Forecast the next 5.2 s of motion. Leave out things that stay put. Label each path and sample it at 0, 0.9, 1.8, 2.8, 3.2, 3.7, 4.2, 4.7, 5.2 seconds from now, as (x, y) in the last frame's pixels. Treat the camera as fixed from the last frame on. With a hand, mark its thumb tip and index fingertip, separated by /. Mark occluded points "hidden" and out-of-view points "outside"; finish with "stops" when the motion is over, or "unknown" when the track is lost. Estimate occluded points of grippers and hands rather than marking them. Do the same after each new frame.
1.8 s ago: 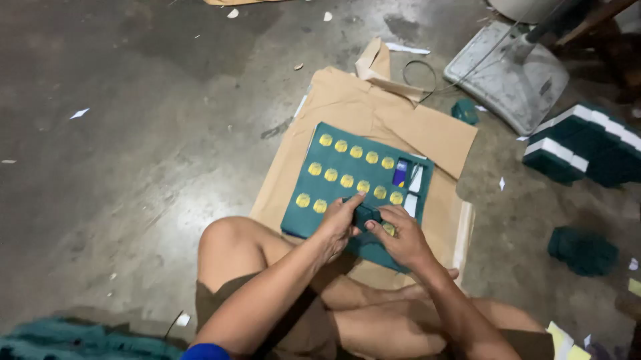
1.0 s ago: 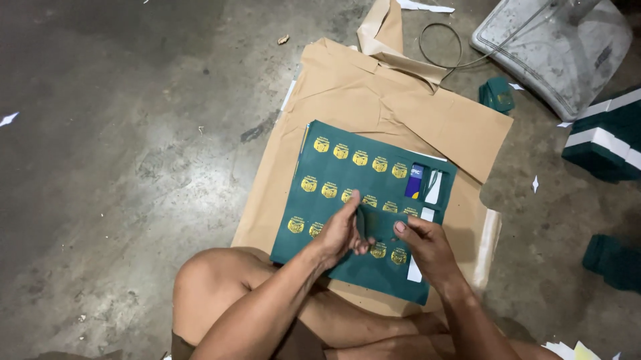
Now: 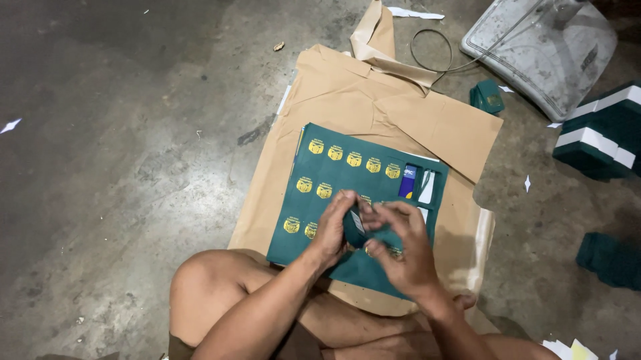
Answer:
stack of green printed tags: (355, 227) (366, 226) (370, 230) (367, 240) (369, 240) (367, 239) (375, 226) (384, 230) (496, 224)
left hand: (350, 192)/(361, 198) (355, 203)/(359, 209) (354, 208)/(362, 235) (361, 214)/(376, 228) (362, 214)/(377, 227) (365, 214)/(358, 216) (390, 252)/(377, 188) (395, 262)/(407, 229) (407, 262)/(410, 206)
right hand: (367, 241)/(373, 210) (367, 239)/(373, 212) (398, 223)/(387, 224) (402, 231)/(390, 232) (403, 230)/(386, 229) (381, 241)/(376, 235) (377, 240)/(379, 240) (386, 248)/(389, 237) (492, 248)/(503, 247)

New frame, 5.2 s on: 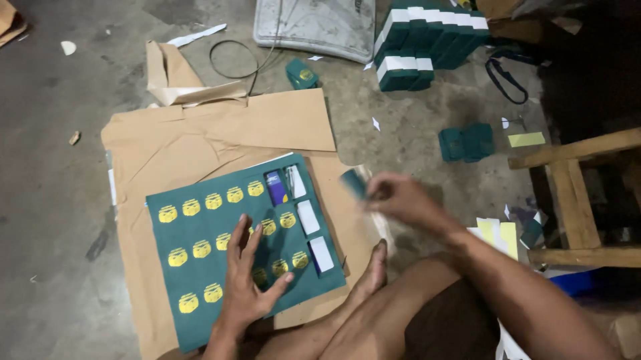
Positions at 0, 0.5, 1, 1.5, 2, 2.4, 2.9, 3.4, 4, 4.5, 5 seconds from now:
stack of green printed tags: (356, 184) (472, 141) (467, 145) (464, 141) (454, 143) stops
left hand: (292, 274)/(260, 227) (282, 265)/(266, 231) (282, 266)/(269, 234) (282, 265)/(272, 235) (259, 248)/(250, 228) (262, 241)/(258, 229) (259, 235)/(251, 236) (258, 239)/(251, 213) (259, 235)/(251, 212) (258, 233)/(251, 210) (288, 213)/(270, 212)
right hand: (362, 207)/(371, 199) (461, 155)/(476, 151) (453, 158)/(472, 147) (454, 155)/(475, 141) (445, 152)/(460, 122) (303, 218)/(308, 200) (296, 216)/(299, 206) (285, 204)/(283, 211) (292, 192)/(283, 203) (289, 196)/(280, 199) (286, 192)/(277, 201)

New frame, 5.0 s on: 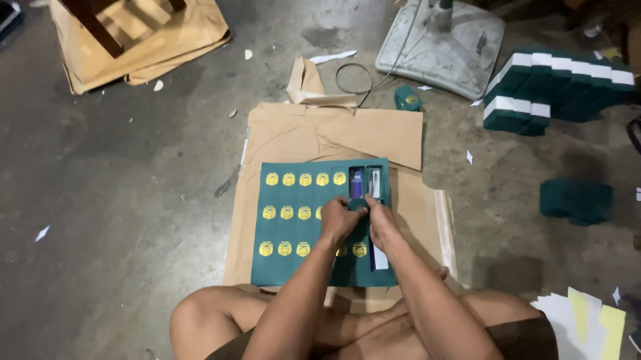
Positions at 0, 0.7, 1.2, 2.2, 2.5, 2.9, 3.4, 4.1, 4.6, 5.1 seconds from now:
stack of green printed tags: (358, 210) (352, 211) (349, 220) (357, 213) (377, 244) (346, 248) (337, 261) (328, 269) (315, 261) (333, 255)
left hand: (366, 209)/(350, 205) (361, 208)/(358, 207) (353, 217)/(352, 209) (339, 201)/(343, 201) (384, 272)/(366, 213) (336, 230)/(341, 222) (317, 246)/(338, 256) (320, 249)/(341, 264) (299, 244)/(312, 241) (302, 248)/(306, 233)
right hand: (368, 195)/(359, 202) (364, 195)/(357, 200) (369, 194)/(358, 200) (361, 225)/(364, 201) (382, 246)/(380, 215) (365, 249)/(358, 218) (345, 256)/(353, 264) (351, 250)/(353, 260) (336, 259)/(338, 244) (335, 263)/(337, 248)

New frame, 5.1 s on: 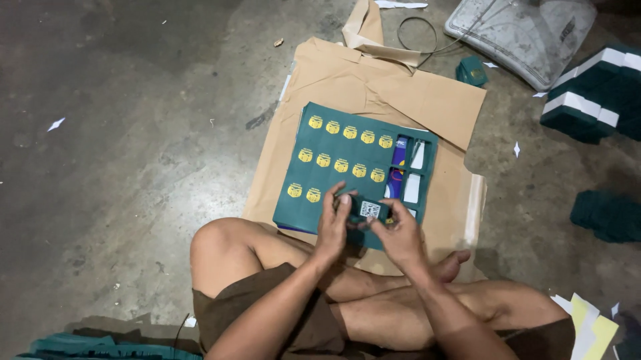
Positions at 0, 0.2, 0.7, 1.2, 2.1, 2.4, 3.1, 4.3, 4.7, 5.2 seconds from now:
stack of green printed tags: (368, 210) (358, 218) (353, 216) (359, 218) (359, 222) (359, 222) (359, 224) (360, 217) (368, 220) (557, 186)
left hand: (344, 196)/(345, 182) (346, 197)/(350, 200) (341, 194)/(352, 205) (341, 198)/(346, 221) (345, 203)/(355, 226) (344, 202)/(358, 223) (346, 203)/(362, 218) (343, 196)/(348, 206) (368, 209)/(371, 208) (367, 214)/(368, 192)
right hand: (368, 218)/(372, 205) (360, 225)/(364, 205) (365, 222)/(361, 210) (375, 213)/(368, 213) (381, 213)/(371, 215) (382, 212)/(372, 215) (383, 213)/(371, 219) (378, 221)/(372, 215) (365, 232)/(380, 229) (543, 205)/(557, 209)

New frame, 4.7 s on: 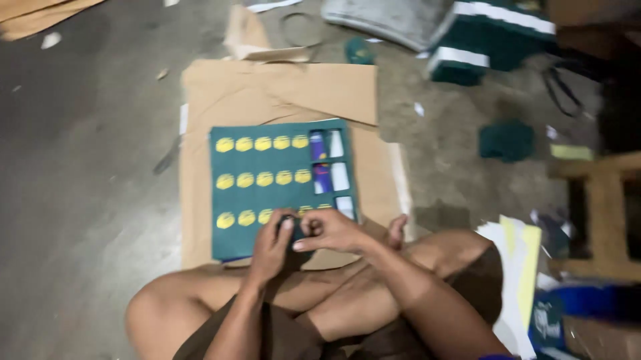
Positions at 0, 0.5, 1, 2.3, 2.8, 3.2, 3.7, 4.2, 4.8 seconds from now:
stack of green printed tags: (295, 232) (441, 148) (516, 146) (505, 148) stops
left hand: (292, 222)/(296, 218) (294, 226)/(288, 204) (296, 227)/(288, 205) (297, 232)/(293, 213) (295, 230)/(291, 213) (294, 224)/(291, 210) (283, 184)/(280, 187) stops
right hand: (298, 244)/(311, 235) (438, 165)/(450, 165) (497, 154)/(517, 156) (487, 159)/(509, 152) (483, 164)/(506, 150) (495, 167)/(515, 153) (370, 184)/(362, 173) (318, 222)/(331, 200) (322, 196)/(323, 208)

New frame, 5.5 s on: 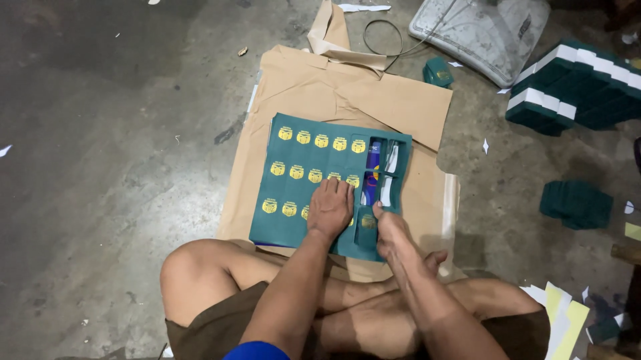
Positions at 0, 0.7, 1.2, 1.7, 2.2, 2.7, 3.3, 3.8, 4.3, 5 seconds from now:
stack of green printed tags: (368, 227) (370, 221) (374, 222) (375, 219) (366, 224) (349, 228) (350, 215) (374, 223) (399, 226) (402, 243)
left hand: (353, 189)/(345, 192) (354, 190)/(344, 194) (370, 211)/(361, 217) (373, 199)/(376, 203) (364, 199)/(365, 208) (354, 213)/(351, 217) (351, 196)/(343, 197) (353, 210)/(346, 213) (364, 203)/(348, 193) (357, 198)/(357, 206)
right hand: (377, 201)/(368, 204) (372, 195)/(365, 202) (373, 189)/(363, 194) (377, 187)/(366, 199) (373, 191)/(368, 204) (369, 188)/(356, 199) (352, 194)/(349, 204) (368, 207)/(372, 188) (379, 217)/(384, 203) (382, 237)/(383, 220)

